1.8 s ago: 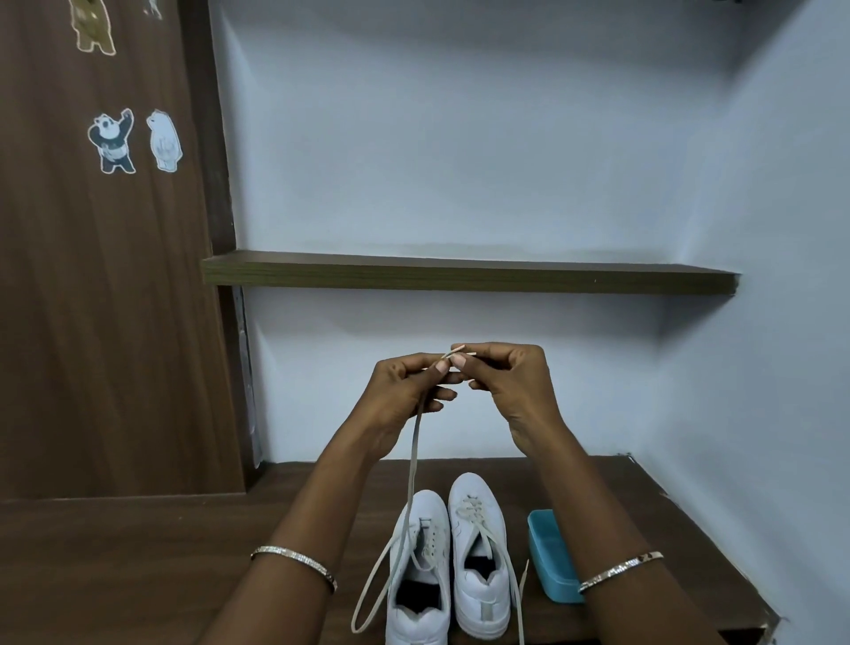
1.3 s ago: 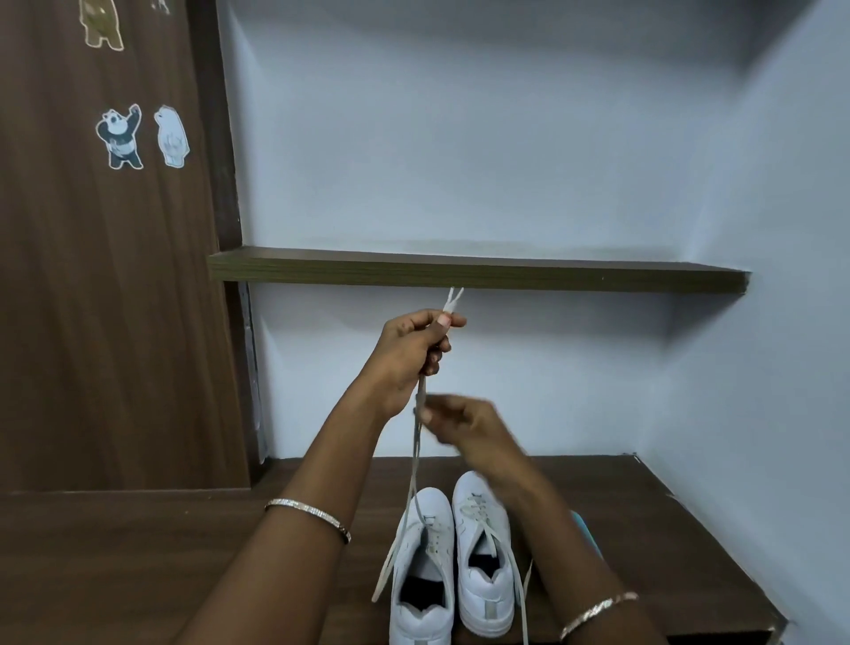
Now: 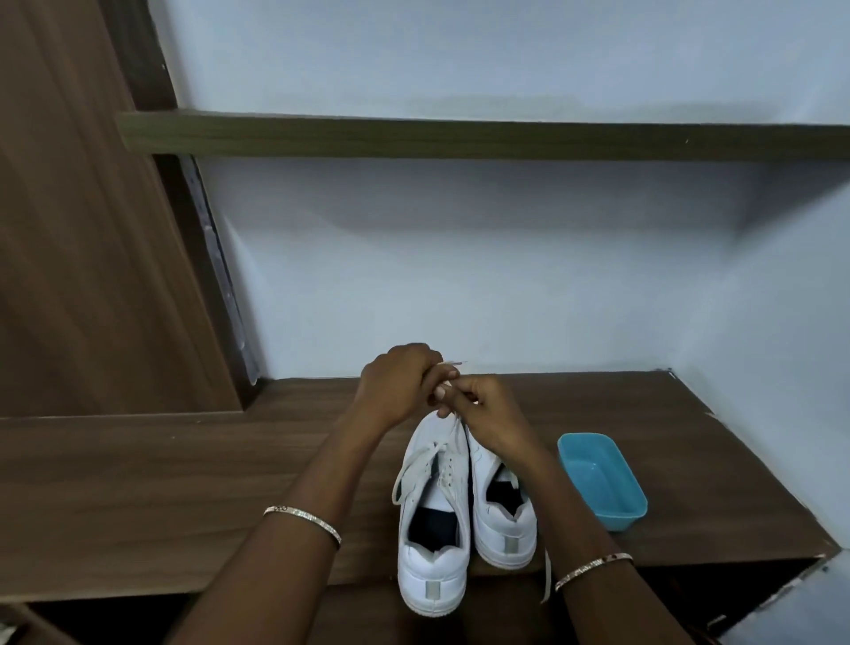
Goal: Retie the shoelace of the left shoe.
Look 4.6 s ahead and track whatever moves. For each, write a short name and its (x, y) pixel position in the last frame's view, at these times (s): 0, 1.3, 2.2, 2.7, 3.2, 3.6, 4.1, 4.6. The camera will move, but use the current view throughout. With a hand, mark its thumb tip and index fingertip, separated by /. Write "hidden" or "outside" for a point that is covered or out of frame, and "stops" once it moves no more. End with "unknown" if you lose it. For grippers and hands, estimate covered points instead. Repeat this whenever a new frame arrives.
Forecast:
white shoelace: (432, 432) (419, 401) (395, 450) (388, 473) (378, 481) (394, 482) (383, 484) (380, 488)
left hand: (447, 359)/(428, 384) (423, 307)/(426, 360) (370, 409)/(376, 447) (340, 395)/(350, 425) (287, 396)/(285, 377) (298, 403)/(303, 392) (326, 422)/(335, 409) (325, 459)/(337, 444)
right hand: (439, 387)/(431, 404) (452, 441)/(446, 448) (483, 426)/(473, 419) (484, 413)/(478, 399) (422, 451)/(417, 440) (522, 389)/(508, 387) (473, 427)/(459, 418) (414, 460)/(404, 466)

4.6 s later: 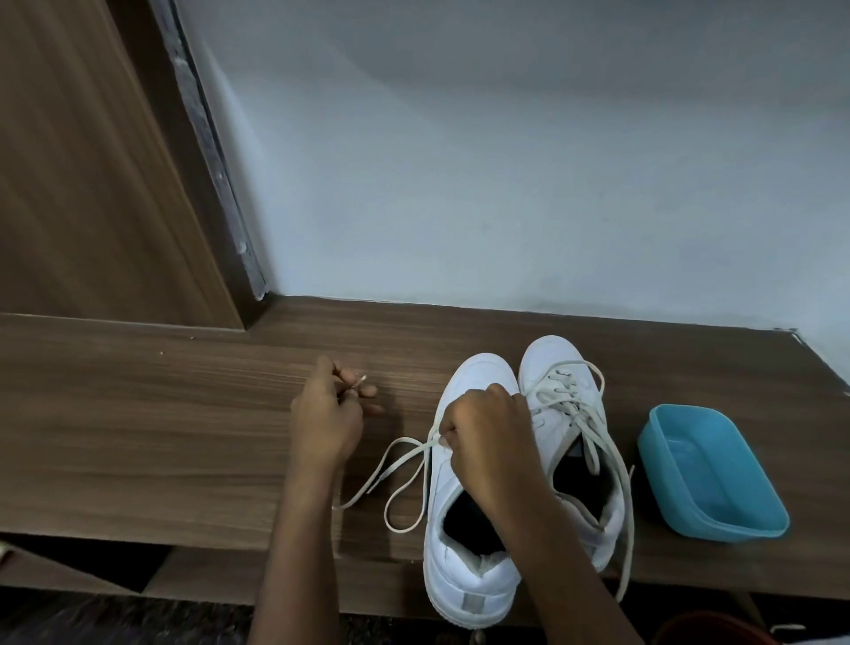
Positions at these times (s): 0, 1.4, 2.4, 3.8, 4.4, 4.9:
white shoelace: (405, 450) (419, 479) (416, 479) (416, 477) (408, 443) (404, 437)
left hand: (337, 403)/(353, 387) (453, 411)/(457, 423) (453, 412)/(457, 425) (446, 410)/(456, 417) (378, 358)/(386, 359) (372, 337)/(379, 348)
right hand: (454, 419)/(438, 424) (485, 406)/(498, 390) (488, 381)/(476, 382) (474, 410)/(474, 411) (476, 414)/(478, 402) (457, 394)/(458, 387)

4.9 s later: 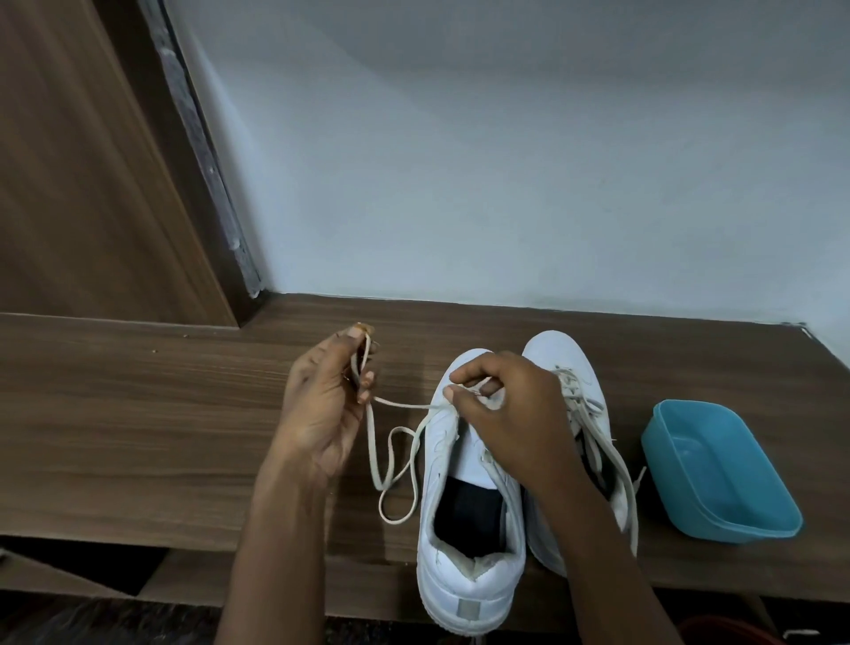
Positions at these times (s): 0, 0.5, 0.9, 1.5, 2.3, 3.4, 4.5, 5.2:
white shoelace: (396, 434) (406, 474) (400, 435) (402, 432) (406, 435) (410, 467) (399, 435) (401, 440)
left hand: (363, 331)/(370, 341) (449, 418)/(445, 417) (339, 332)/(346, 330) (371, 348)/(364, 339) (360, 337)/(363, 340) (449, 396)/(445, 410) (366, 345)/(416, 354) (415, 367)/(449, 363)
right hand: (451, 389)/(452, 382) (520, 380)/(494, 372) (518, 389)/(490, 376) (501, 381)/(490, 374) (456, 407)/(467, 367) (493, 410)/(490, 407) (472, 374)/(460, 374) (431, 375)/(429, 384)

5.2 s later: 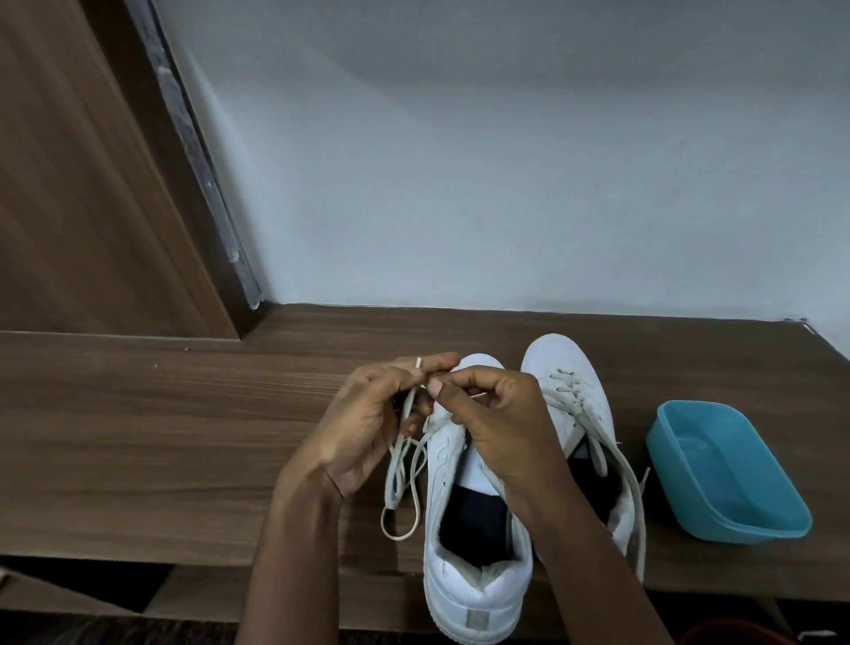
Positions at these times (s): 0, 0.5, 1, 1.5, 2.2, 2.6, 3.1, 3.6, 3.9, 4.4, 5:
white shoelace: (405, 450) (414, 446) (423, 458) (422, 459) (413, 447) (414, 444) (394, 454) (411, 448) (401, 404) (404, 410) (358, 445)
left hand: (418, 375)/(451, 370) (416, 390)/(426, 392) (444, 414)/(435, 427) (438, 404)/(430, 450) (432, 366)/(437, 364) (435, 362)/(437, 353) (417, 383)/(428, 404) (402, 314)/(422, 327) (341, 348)/(361, 363) (339, 383)/(335, 395) (492, 363)/(484, 403)
right hand: (434, 382)/(432, 392) (495, 390)/(479, 384) (477, 415)/(471, 406) (474, 416)/(468, 405) (478, 378)/(462, 361) (439, 415)/(425, 391) (512, 372)/(510, 362) (404, 417)/(412, 438) (520, 335)/(525, 379) (584, 323)/(558, 330) (488, 388)/(496, 391)

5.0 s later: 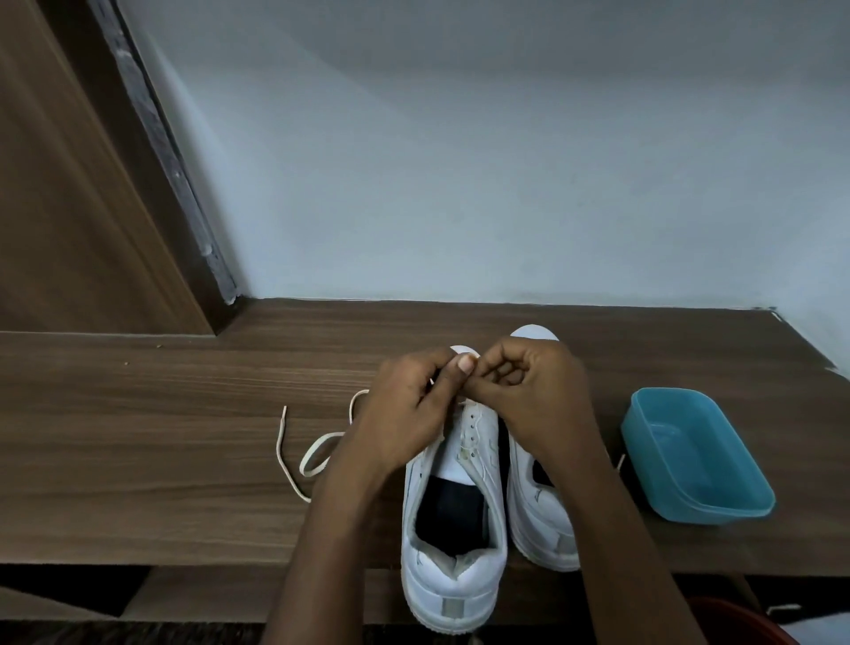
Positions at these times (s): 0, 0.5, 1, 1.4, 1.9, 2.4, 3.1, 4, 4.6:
white shoelace: (332, 439) (319, 448) (330, 443) (341, 442) (346, 440) (488, 403) (472, 409) (501, 413) (486, 399)
left hand: (466, 354)/(459, 394) (448, 382)/(450, 387) (458, 397)/(456, 400) (467, 404)/(462, 409) (469, 401)/(467, 406) (480, 416)/(452, 367) (476, 424)/(434, 366) (475, 427)/(429, 376) (471, 421)/(422, 370)
right hand: (463, 379)/(470, 382) (434, 445)/(468, 417) (476, 417)/(493, 425) (496, 429)/(484, 423) (494, 407)/(491, 418) (538, 388)/(525, 392) (496, 405)/(481, 391) (624, 319)/(614, 334) (514, 380)/(509, 381)

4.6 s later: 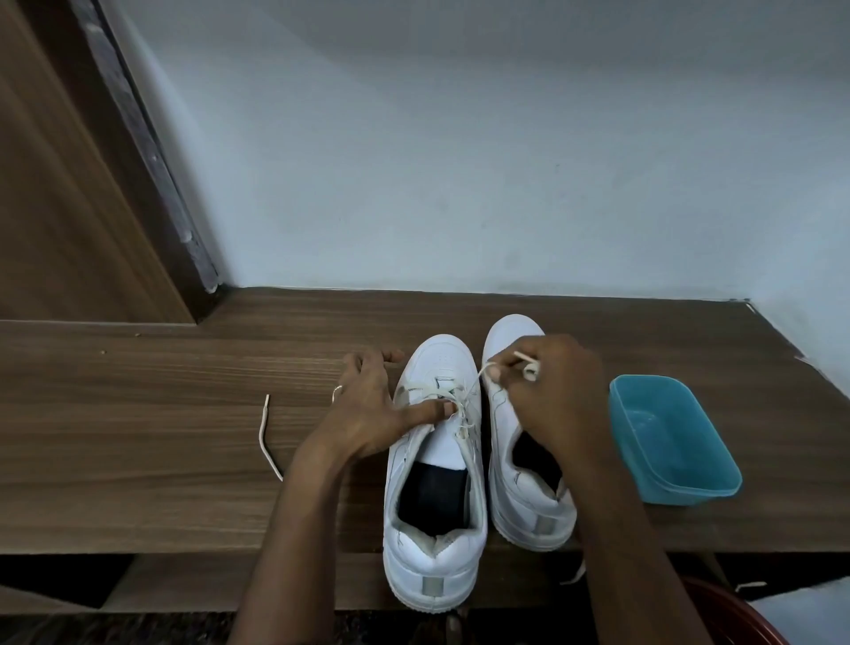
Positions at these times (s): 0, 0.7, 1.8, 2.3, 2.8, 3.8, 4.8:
white shoelace: (467, 386) (446, 390) (455, 388) (431, 399) (425, 400) (413, 404) (398, 393)
left hand: (453, 407)/(405, 358) (420, 410)/(410, 415) (441, 411)/(411, 396) (409, 408)/(412, 423) (396, 418)/(410, 420) (394, 406)/(400, 412) (377, 364)/(366, 398)
right hand: (496, 366)/(490, 367) (468, 353)/(479, 362) (497, 355)/(528, 294) (436, 403)/(443, 404) (438, 399)/(436, 400) (421, 408)/(428, 399) (489, 374)/(461, 355)

